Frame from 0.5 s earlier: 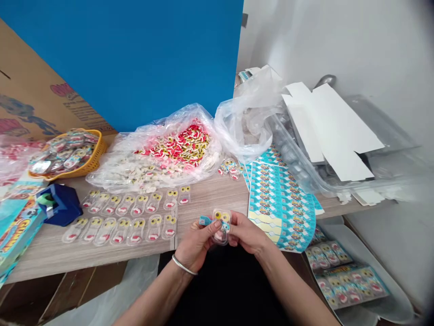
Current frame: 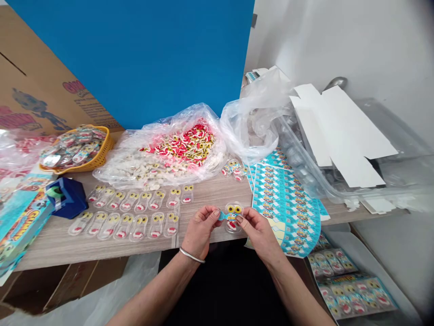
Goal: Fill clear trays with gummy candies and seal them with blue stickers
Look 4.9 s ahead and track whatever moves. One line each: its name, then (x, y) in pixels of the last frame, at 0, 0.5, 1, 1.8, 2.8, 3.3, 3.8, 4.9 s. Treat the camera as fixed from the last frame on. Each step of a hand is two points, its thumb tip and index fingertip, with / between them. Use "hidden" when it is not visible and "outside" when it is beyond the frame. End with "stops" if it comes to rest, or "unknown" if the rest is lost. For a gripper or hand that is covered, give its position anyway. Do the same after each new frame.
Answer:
clear gummy candy tray: (233, 217) (230, 215) (238, 171) stops
blue sticker strip: (231, 217) (230, 216) (238, 171) stops
blue sticker strip: hidden hidden hidden hidden (270, 219) (303, 215) (216, 192) (216, 212)
left hand: (222, 211)/(219, 213) (228, 210)/(227, 209) (210, 208)/(211, 199) (257, 222)/(256, 207) (265, 229)/(264, 227) (260, 229)/(272, 232) (213, 204)/(212, 207) (213, 212)/(209, 219)
right hand: (237, 217)/(237, 220) (231, 215)/(230, 215) (242, 166)/(239, 166) (270, 223)/(271, 213) (273, 218)/(269, 222) (311, 218)/(307, 217) (225, 218)/(216, 208) (222, 210)/(222, 209)

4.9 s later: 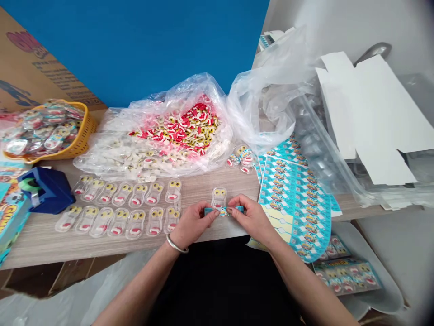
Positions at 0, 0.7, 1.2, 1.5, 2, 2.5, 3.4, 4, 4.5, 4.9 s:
clear gummy candy tray: (219, 199) (218, 199) (207, 229) (200, 242) (203, 228) (240, 233) (247, 216) (244, 184) (259, 172) (259, 172)
blue sticker strip: (222, 210) (218, 198) (206, 227) (200, 240) (205, 223) (235, 228) (243, 215) (244, 184) (259, 172) (259, 172)
left hand: (219, 210)/(215, 216) (214, 196)/(207, 200) (194, 241)/(188, 245) (200, 242)/(203, 245) (203, 231)/(202, 233) (245, 236)/(243, 232) (234, 217)/(229, 221) (234, 209)/(232, 197) (262, 215)/(263, 200) (282, 217)/(273, 213)
right hand: (229, 207)/(229, 207) (224, 197)/(224, 190) (216, 224)/(214, 218) (207, 236)/(206, 228) (223, 230)/(226, 234) (228, 231)/(234, 231) (252, 224)/(247, 224) (252, 185)/(251, 187) (282, 184)/(279, 180) (287, 211)/(282, 206)

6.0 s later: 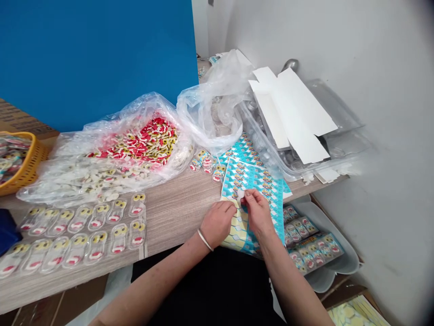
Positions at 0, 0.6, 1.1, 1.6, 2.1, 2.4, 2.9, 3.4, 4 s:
clear gummy candy tray: (136, 234) (136, 234) (142, 234) (171, 220) (171, 220) (171, 220) (173, 221) (172, 226) (151, 256)
blue sticker strip: (242, 197) (152, 214) (53, 235) (168, 224) (170, 226) (170, 226) (175, 220) (173, 226) (151, 257)
left hand: (231, 216)/(238, 217) (142, 223)/(146, 224) (42, 253)/(58, 252) (157, 225)/(159, 234) (164, 222)/(162, 234) (161, 222)/(160, 234) (167, 218)/(161, 232) (168, 223)/(160, 233) (147, 256)/(155, 257)
right hand: (246, 192)/(245, 196) (152, 243)/(140, 234) (141, 247)/(140, 226) (195, 207)/(193, 204) (178, 220)/(181, 217) (175, 227)/(177, 222) (182, 217)/(182, 212) (181, 222)/(179, 215) (160, 247)/(159, 242)

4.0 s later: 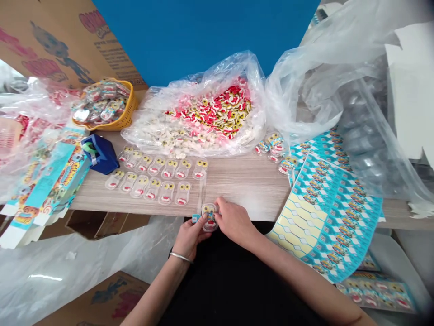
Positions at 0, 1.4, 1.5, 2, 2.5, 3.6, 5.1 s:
clear gummy candy tray: (210, 217) (259, 197) (266, 196) (261, 192) (263, 166) stops
clear gummy candy tray: (200, 168) (200, 168) (200, 168) (200, 168) (200, 168) (200, 168) (215, 184)
blue sticker strip: (208, 217) (251, 197) (260, 196) (259, 193) (262, 166) stops
blue sticker strip: hidden hidden hidden hidden hidden (320, 196) (183, 168)
left hand: (209, 215)/(210, 219) (264, 197)/(254, 192) (261, 197)/(253, 190) (265, 191)/(260, 189) (269, 168)/(262, 155) (297, 206)/(296, 197) (181, 178)/(182, 181)
right hand: (217, 213)/(216, 208) (270, 197)/(265, 197) (273, 197)/(269, 199) (269, 192)/(266, 195) (322, 189)/(321, 181) (322, 195)/(315, 199) (212, 194)/(211, 174)

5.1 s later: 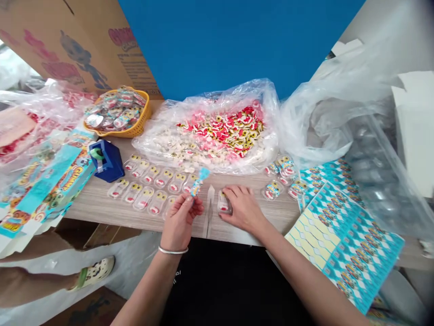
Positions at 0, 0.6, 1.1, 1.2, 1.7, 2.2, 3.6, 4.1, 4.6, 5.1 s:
clear gummy candy tray: (224, 203) (240, 216) (238, 216) (238, 215) (223, 236) (218, 243) (299, 249) (321, 246) (312, 252) (310, 191)
blue sticker strip: (196, 187) (240, 224) (238, 215) (238, 215) (221, 236) (218, 241) (300, 247) (318, 245) (313, 253) (312, 191)
left hand: (194, 197)/(194, 199) (238, 222)/(233, 231) (234, 211)/(228, 216) (235, 210)/(225, 215) (219, 246)/(217, 244) (223, 243)/(220, 243) (311, 251)/(300, 248) (311, 241)/(294, 233) (315, 249)/(306, 239) (308, 243)/(297, 231)
right hand: (221, 214)/(221, 192) (250, 224)/(249, 214) (247, 216)/(246, 204) (247, 216)/(244, 204) (231, 236)/(228, 225) (228, 241)/(228, 225) (308, 250)/(296, 244) (331, 251)/(317, 244) (326, 255)/(309, 246) (316, 190)/(318, 187)

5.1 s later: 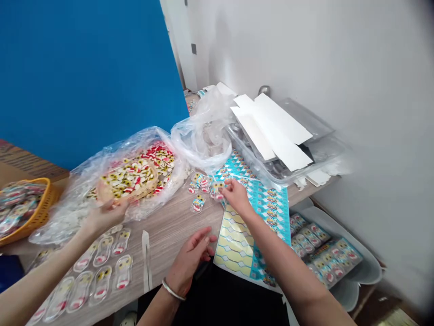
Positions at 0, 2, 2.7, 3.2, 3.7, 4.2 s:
clear gummy candy tray: (123, 273) (123, 273) (123, 274) (167, 253) (165, 247) (170, 249)
blue sticker strip: hidden (246, 218) (10, 320) (153, 249) (165, 255) (170, 247)
sheet of blue stickers: (251, 232) (250, 219) stops
left hand: (212, 235)/(213, 229) (227, 212)/(235, 215) outside (143, 257)/(146, 261) (159, 255)/(160, 256) (162, 247)/(161, 245)
right hand: (219, 188)/(222, 185) (230, 219)/(227, 214) (123, 290)/(121, 262) (175, 258)/(172, 232) (174, 248)/(173, 248) (177, 243)/(176, 234)

